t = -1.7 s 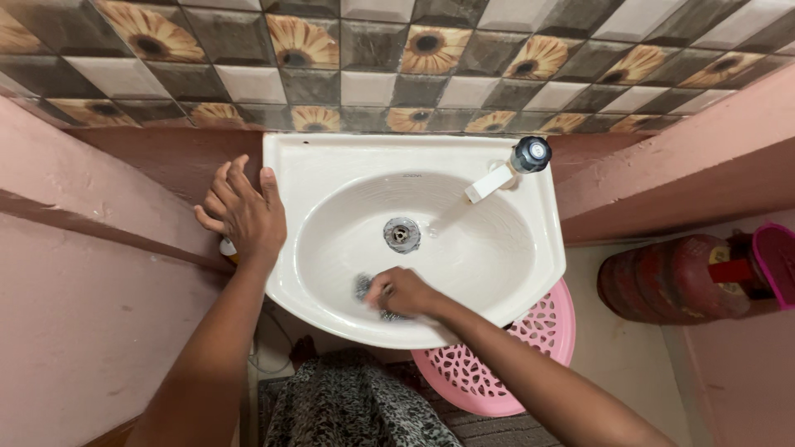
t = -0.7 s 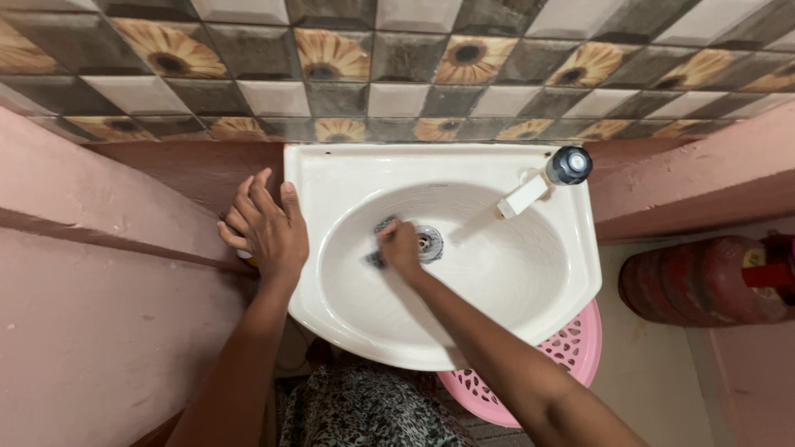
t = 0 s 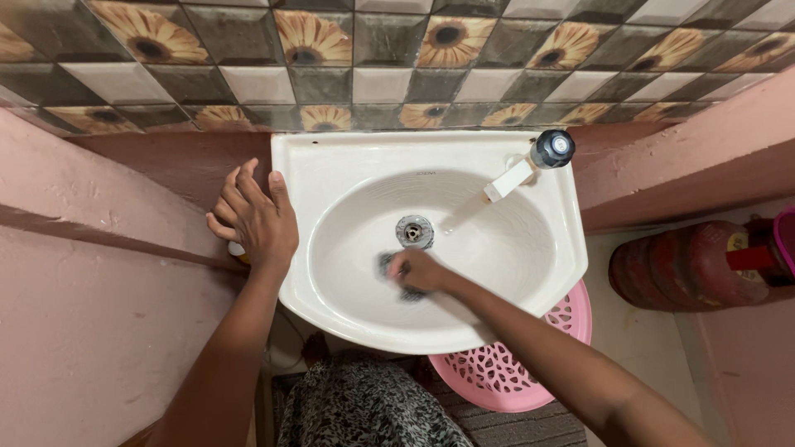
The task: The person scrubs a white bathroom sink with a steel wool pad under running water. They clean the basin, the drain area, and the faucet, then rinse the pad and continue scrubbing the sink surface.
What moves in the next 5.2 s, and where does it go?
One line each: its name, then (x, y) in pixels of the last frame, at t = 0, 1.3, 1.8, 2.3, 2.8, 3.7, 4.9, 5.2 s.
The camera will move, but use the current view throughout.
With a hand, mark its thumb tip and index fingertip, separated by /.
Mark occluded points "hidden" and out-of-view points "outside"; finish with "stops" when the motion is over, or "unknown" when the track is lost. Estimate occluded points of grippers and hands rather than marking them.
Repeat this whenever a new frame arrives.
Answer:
steel wool pad: (399, 274) (430, 212) (446, 297) (345, 214) (466, 187) (453, 226) (390, 254) (445, 257)
right hand: (397, 282)/(387, 279) (423, 210)/(424, 214) (447, 300)/(447, 298) (346, 240)/(345, 234) (465, 213)/(458, 201) (454, 227)/(454, 226) (391, 267)/(385, 259) (441, 259)/(435, 257)

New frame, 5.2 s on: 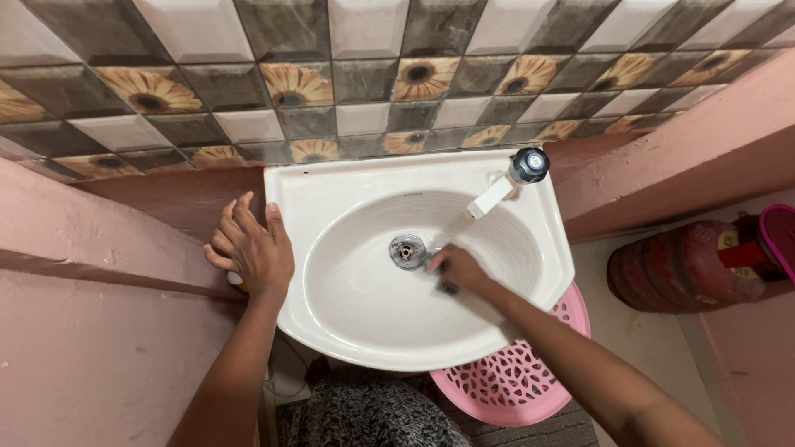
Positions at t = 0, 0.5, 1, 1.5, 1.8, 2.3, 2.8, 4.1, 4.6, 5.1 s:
steel wool pad: (441, 272) (438, 293) (377, 334) (378, 328) (515, 268) (338, 248) (359, 211) (486, 254) (326, 235) (424, 196)
right hand: (437, 274)/(431, 273) (442, 302)/(437, 305) (395, 337)/(387, 335) (408, 341)/(393, 341) (521, 287)/(511, 282) (339, 253)/(347, 241) (374, 230)/(370, 217) (484, 257)/(486, 253) (325, 243)/(333, 235) (414, 205)/(432, 198)

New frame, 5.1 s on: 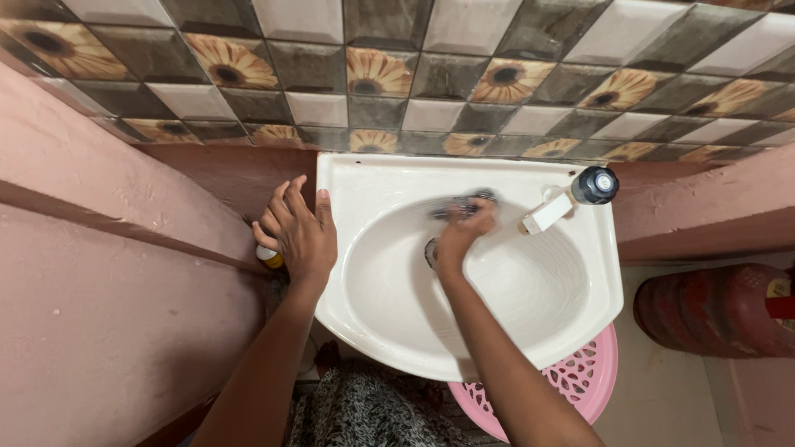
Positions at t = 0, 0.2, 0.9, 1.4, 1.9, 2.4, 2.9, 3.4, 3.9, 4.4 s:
steel wool pad: (465, 205) (365, 266) (460, 205) (436, 337) (482, 249) (363, 273) (486, 325) (378, 261) (381, 261) (447, 219)
right hand: (453, 212)/(472, 208) (357, 265)/(363, 257) (471, 231)/(455, 219) (449, 342)/(447, 336) (492, 254)/(494, 252) (377, 284)/(374, 280) (491, 334)/(476, 328) (378, 266)/(381, 258) (380, 260)/(382, 256) (433, 224)/(439, 215)

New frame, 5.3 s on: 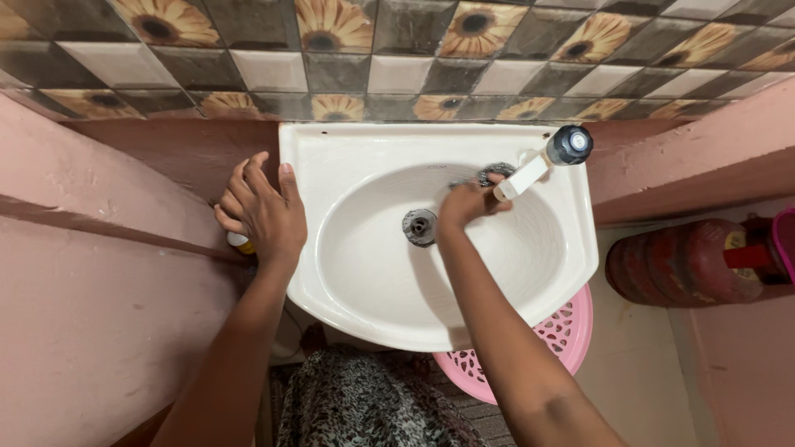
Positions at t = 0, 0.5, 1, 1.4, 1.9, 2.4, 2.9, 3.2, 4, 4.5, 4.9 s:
steel wool pad: (487, 178) (348, 299) (345, 268) (402, 241) (452, 245) (447, 286) (419, 303) (385, 306) (368, 269) (367, 256) (363, 247)
right hand: (462, 182)/(480, 176) (369, 311)/(355, 304) (345, 276)/(343, 267) (397, 261)/(392, 251) (443, 259)/(439, 250) (450, 302)/(448, 298) (427, 304)/(423, 307) (383, 298)/(388, 296) (373, 271)/(378, 267) (371, 261)/(374, 258) (368, 247)/(368, 243)

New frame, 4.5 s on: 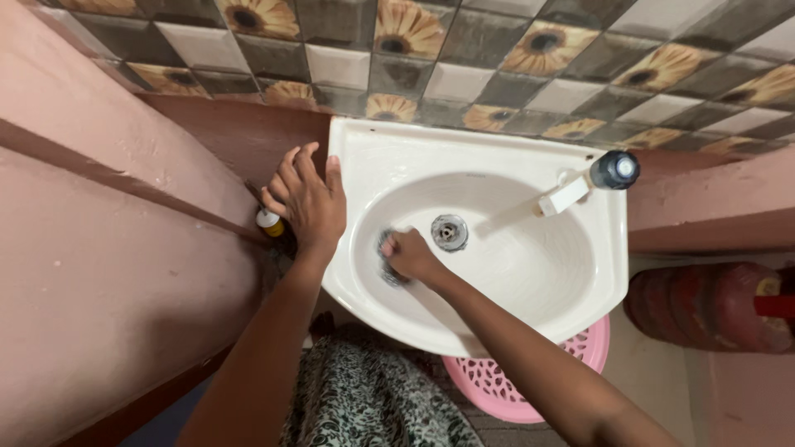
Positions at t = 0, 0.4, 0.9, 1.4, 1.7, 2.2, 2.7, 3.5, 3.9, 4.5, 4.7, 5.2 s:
steel wool pad: (390, 258) (387, 248) (386, 282) (438, 317) (542, 260) (476, 233) (542, 294) (525, 325) (488, 234) (510, 249) (507, 249) (508, 225)
dark blue faucet knob: (615, 170) (615, 170) (615, 170) (615, 170) (610, 184) (612, 184) (615, 186) (615, 184) (623, 183) (639, 185) (628, 182) (622, 175)
left hand: (337, 164)/(314, 149) (337, 165)/(316, 149) (347, 171)/(315, 149) (651, 202)/(649, 169) (631, 209)/(620, 188) (634, 206)/(624, 194) (638, 208)/(624, 197) (634, 206)/(626, 197) (640, 208)/(632, 198) (657, 211)/(648, 202) (649, 200)/(641, 192) (645, 199)/(635, 193)
right hand: (394, 263)/(397, 261) (392, 249)/(392, 245) (385, 284)/(389, 279) (452, 329)/(443, 328) (538, 276)/(537, 269) (469, 236)/(468, 231) (520, 301)/(530, 298) (534, 338)/(525, 331) (475, 229)/(468, 230) (495, 266)/(496, 258) (505, 266)/(503, 263) (521, 246)/(512, 233)

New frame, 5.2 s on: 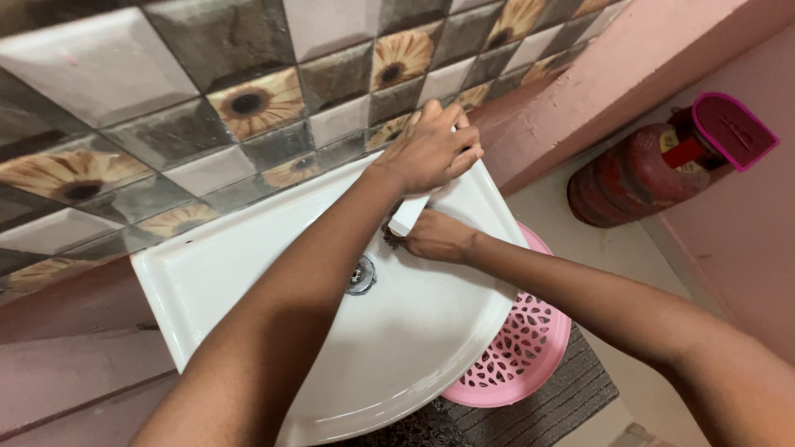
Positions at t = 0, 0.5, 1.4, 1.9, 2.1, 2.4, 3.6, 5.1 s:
steel wool pad: (394, 233) (471, 280) (479, 187) (463, 192) (487, 286) (490, 233) (250, 411) (334, 404)
left hand: (479, 156)/(471, 152) (472, 156)/(464, 151) (465, 158)/(454, 146) (464, 160)/(455, 143) (479, 165)/(468, 139) (424, 246)/(406, 208) outside outside/(171, 446)
right hand: (416, 246)/(402, 238) (484, 300)/(470, 285) (456, 196)/(453, 186) (471, 207)/(461, 205) (497, 307)/(484, 299) (506, 254)/(489, 247) (280, 422)/(244, 415) (379, 414)/(334, 420)

